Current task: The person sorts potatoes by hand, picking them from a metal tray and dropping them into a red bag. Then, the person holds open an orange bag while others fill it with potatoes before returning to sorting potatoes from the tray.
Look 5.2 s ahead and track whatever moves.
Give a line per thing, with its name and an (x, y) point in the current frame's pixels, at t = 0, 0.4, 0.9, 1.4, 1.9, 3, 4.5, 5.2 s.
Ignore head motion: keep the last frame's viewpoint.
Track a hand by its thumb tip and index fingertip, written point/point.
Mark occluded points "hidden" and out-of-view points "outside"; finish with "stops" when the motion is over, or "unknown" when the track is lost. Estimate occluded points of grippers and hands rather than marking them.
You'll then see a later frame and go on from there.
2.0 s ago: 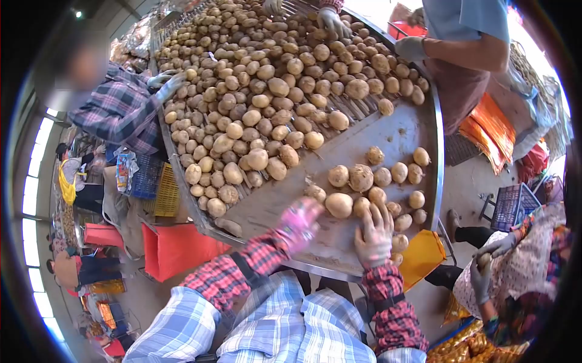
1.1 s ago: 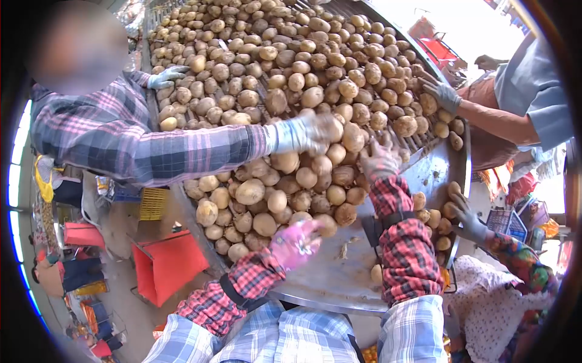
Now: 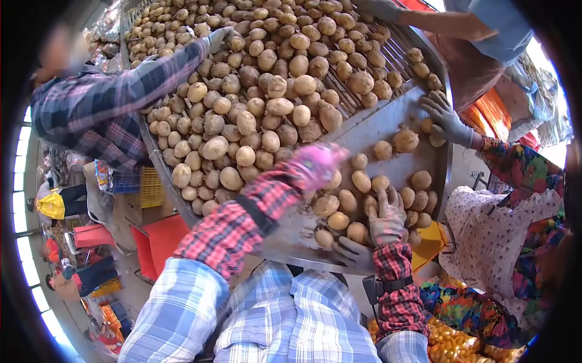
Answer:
handful of potatoes: hidden hidden hidden hidden (238, 224) (203, 190) (204, 198) (251, 204)
small handful of brown potatoes: hidden hidden hidden hidden hidden hidden (257, 123) (320, 125)
left hand: (332, 160)/(342, 147) (364, 171)/(361, 152) (248, 201)/(257, 194) (290, 230)/(297, 224) (236, 217)/(249, 209) (213, 197)/(206, 181) (190, 177)/(211, 179) (232, 179)/(261, 179)
right hand: (369, 205)/(378, 185) (379, 226)/(383, 214) (356, 220)/(367, 192) (354, 231)/(361, 218) (290, 131)/(299, 106) (241, 167)/(235, 143) (245, 148)/(251, 126) (324, 131)/(330, 117)

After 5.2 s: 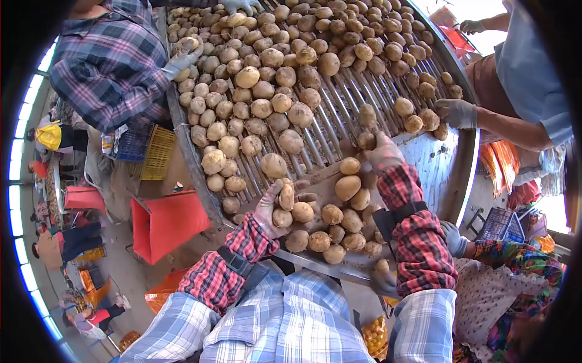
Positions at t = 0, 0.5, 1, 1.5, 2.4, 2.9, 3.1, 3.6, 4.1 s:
handful of potatoes: (291, 207) (283, 211) (221, 219) (167, 299) hidden hidden hidden hidden hidden
small handful of brown potatoes: (366, 141) (345, 105) (361, 104) (163, 264) hidden hidden hidden hidden hidden
round tan potato: hidden hidden hidden hidden (274, 228) (292, 227) (299, 227) (238, 217) hidden
round brown potato: hidden hidden hidden hidden (294, 211) (317, 198) (318, 197) hidden hidden
left hand: (276, 177)/(305, 183) (263, 188)/(293, 184) (202, 201)/(224, 200) (158, 285)/(161, 287) (201, 232)/(204, 221) (307, 233)/(307, 214) (303, 210)/(296, 194) (234, 199)/(238, 196) (241, 178)/(237, 154)
right hand: (370, 148)/(378, 135) (352, 120)/(351, 100) (348, 110)/(352, 101) (151, 254)/(161, 258) (254, 250)/(256, 235) (316, 213)/(311, 192) (310, 209)/(316, 185) (270, 133)/(261, 120) (298, 144)/(299, 130)

